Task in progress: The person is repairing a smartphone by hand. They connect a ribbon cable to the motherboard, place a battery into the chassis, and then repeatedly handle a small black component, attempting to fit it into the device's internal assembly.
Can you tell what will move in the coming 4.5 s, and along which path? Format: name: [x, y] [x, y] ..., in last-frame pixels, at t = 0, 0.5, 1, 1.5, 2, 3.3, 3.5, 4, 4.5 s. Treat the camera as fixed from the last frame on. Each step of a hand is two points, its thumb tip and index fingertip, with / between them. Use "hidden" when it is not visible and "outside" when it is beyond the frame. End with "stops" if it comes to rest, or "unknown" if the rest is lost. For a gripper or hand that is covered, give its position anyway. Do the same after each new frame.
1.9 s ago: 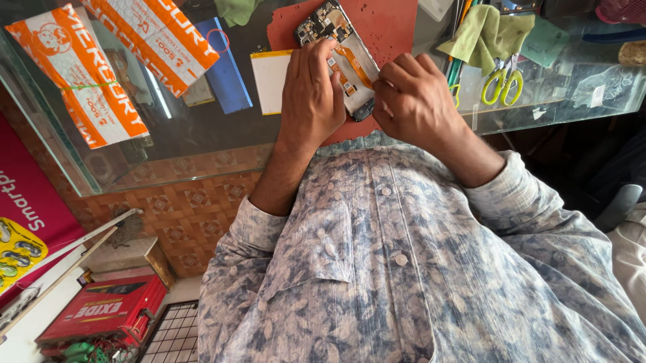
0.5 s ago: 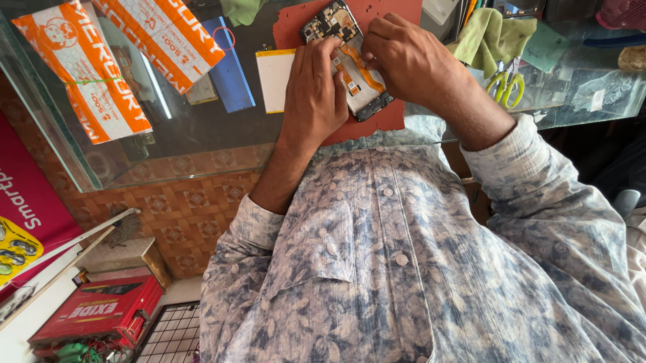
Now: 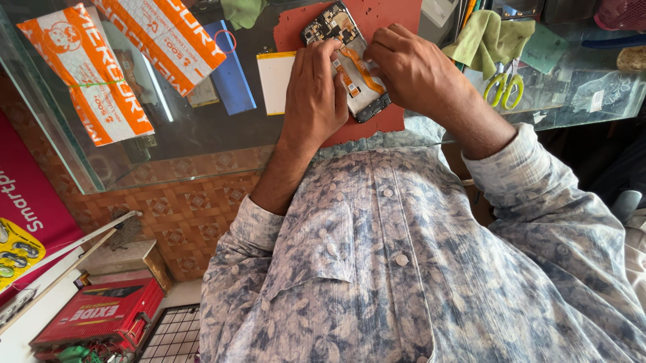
opened smartphone chassis: [348, 63] [351, 62] [348, 61] [350, 59] [352, 58] [337, 62] [335, 61] stops
left hand: [337, 74]/[338, 42] [337, 73]/[339, 41] [337, 73]/[337, 40] [338, 67]/[338, 40] [330, 68]/[335, 48] [299, 70]/[287, 48] stops
right hand: [377, 72]/[370, 58] [377, 68]/[379, 58] [378, 66]/[372, 61] [404, 110]/[407, 102] [475, 8]/[498, 4] [352, 68]/[352, 63] [350, 70]/[346, 64] [349, 68]/[342, 59] [352, 68]/[346, 64]

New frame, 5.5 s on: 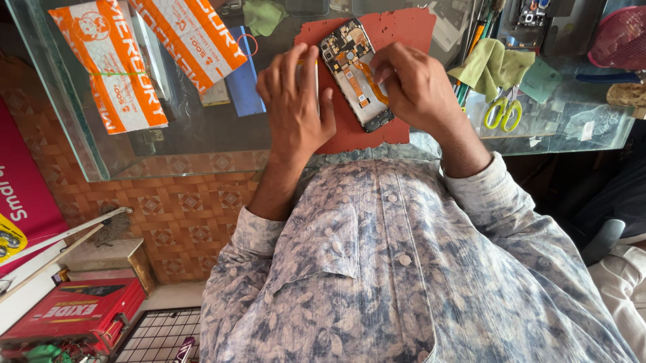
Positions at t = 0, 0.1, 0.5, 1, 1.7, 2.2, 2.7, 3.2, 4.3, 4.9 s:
white and yellow phone battery: [306, 81] [308, 84] [301, 93] [311, 96] [374, 84] [368, 86] [370, 90] [376, 92] stops
left hand: [329, 89]/[311, 48] [325, 93]/[305, 54] [330, 100]/[278, 57] [295, 86]/[299, 87] [349, 95]/[339, 68] [357, 98]/[340, 70] [365, 97]/[352, 77] [366, 93]/[371, 61] stops
right hand: [392, 70]/[382, 66] [404, 66]/[396, 56] [400, 98]/[397, 92] [360, 126]/[360, 112] [388, 86]/[397, 75] [379, 92]/[390, 82] [391, 57]/[397, 51] [399, 70]/[400, 67] [396, 90]/[386, 68] [388, 70]/[380, 47]

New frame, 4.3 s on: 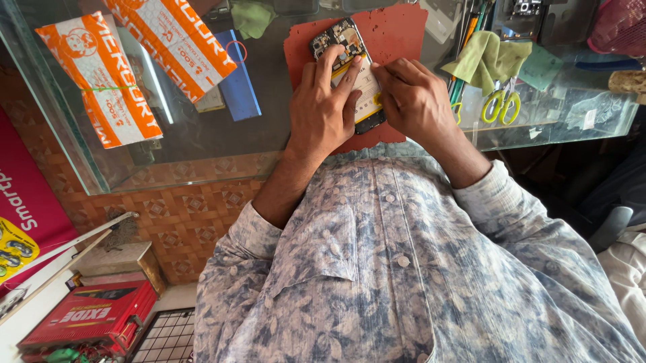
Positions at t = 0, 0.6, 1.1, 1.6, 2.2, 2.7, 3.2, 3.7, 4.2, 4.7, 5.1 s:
opened smartphone chassis: [356, 76] [355, 75] [355, 75] [357, 76] [355, 76] [355, 73] [390, 136] [397, 146] [398, 142] [392, 139] [388, 135]
white and yellow phone battery: [365, 91] [365, 88] [366, 88] [368, 91] [362, 90] [362, 86] [389, 162] [394, 171] [392, 168] [392, 165] [390, 162]
left hand: [358, 91]/[360, 58] [356, 90]/[356, 58] [356, 91]/[357, 57] [359, 94]/[359, 58] [344, 86]/[333, 46] [344, 92]/[326, 80] [384, 134]/[385, 114] [402, 153]/[393, 120] [403, 153]/[392, 116] [380, 131]/[385, 114] [377, 130]/[382, 113]
right hand: [385, 88]/[374, 66] [377, 68]/[366, 45] [375, 61]/[365, 43] [375, 61]/[364, 39] [378, 80]/[397, 42] [350, 116]/[387, 69] [428, 123]/[427, 106] [421, 141]/[431, 134] [418, 132]/[423, 123] [444, 140]/[431, 117] [433, 132]/[425, 122]

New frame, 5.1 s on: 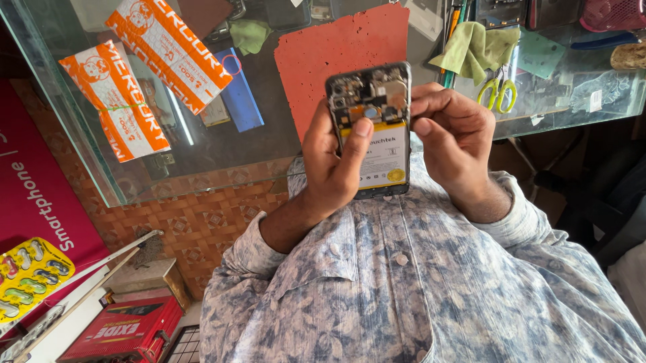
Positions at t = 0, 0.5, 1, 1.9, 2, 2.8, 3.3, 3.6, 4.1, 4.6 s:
opened smartphone chassis: [372, 129] [369, 128] [381, 137] [371, 122] [370, 110] [353, 107] [358, 109] stops
white and yellow phone battery: [376, 155] [375, 154] [385, 165] [378, 146] [379, 133] hidden hidden hidden hidden hidden
left hand: [362, 125]/[367, 109] [359, 121]/[362, 106] [373, 140]/[372, 124] [359, 113]/[364, 97] [336, 112]/[351, 75] [338, 92]/[326, 65] [372, 110]/[342, 79] [374, 109]/[342, 78] [376, 115]/[344, 82] [374, 114]/[344, 83]
right hand: [419, 124]/[411, 116] [405, 140]/[408, 134] [419, 132]/[420, 150] [445, 120]/[409, 133] [417, 127]/[402, 114] [391, 111]/[394, 107] [385, 116]/[393, 121] [385, 118]/[396, 121] [388, 123]/[397, 122] [389, 125]/[398, 123]

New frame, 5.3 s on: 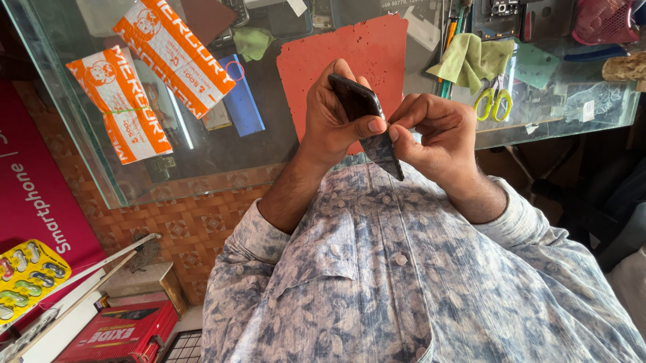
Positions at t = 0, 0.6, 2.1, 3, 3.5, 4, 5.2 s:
opened smartphone chassis: [368, 121] [369, 118] [372, 116] [373, 116] [373, 118] [360, 106] [326, 88]
left hand: [380, 121]/[351, 95] [379, 116]/[349, 90] [384, 111]/[353, 87] [383, 110]/[355, 84] [383, 111]/[354, 87] [351, 100]/[329, 80] [318, 112]/[314, 88]
right hand: [391, 131]/[402, 134] [391, 126]/[401, 130] [395, 122]/[406, 127] [396, 119]/[408, 126] [396, 121]/[409, 128] [375, 131]/[389, 103] unknown

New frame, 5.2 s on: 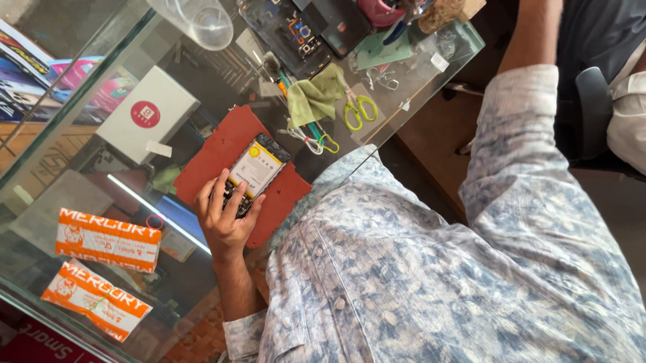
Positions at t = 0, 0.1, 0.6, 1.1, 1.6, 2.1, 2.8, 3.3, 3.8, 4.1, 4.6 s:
black phone back cover: hidden hidden hidden [449, 12] [237, 143] [224, 142] [220, 142] [223, 147] [221, 141] stops
small black motherboard cover plate: hidden hidden hidden hidden [255, 135] [236, 134] [232, 131] [238, 124] [288, 151] [293, 161] [285, 167]
left hand: [261, 196]/[243, 184] [263, 194]/[245, 183] [276, 173]/[248, 152] [339, 157]/[318, 117] [250, 203]/[203, 214] [237, 158]/[205, 147] [248, 138]/[222, 124] [220, 162]/[209, 161] [291, 190]/[234, 164] [289, 194]/[238, 170] [288, 197]/[241, 179]

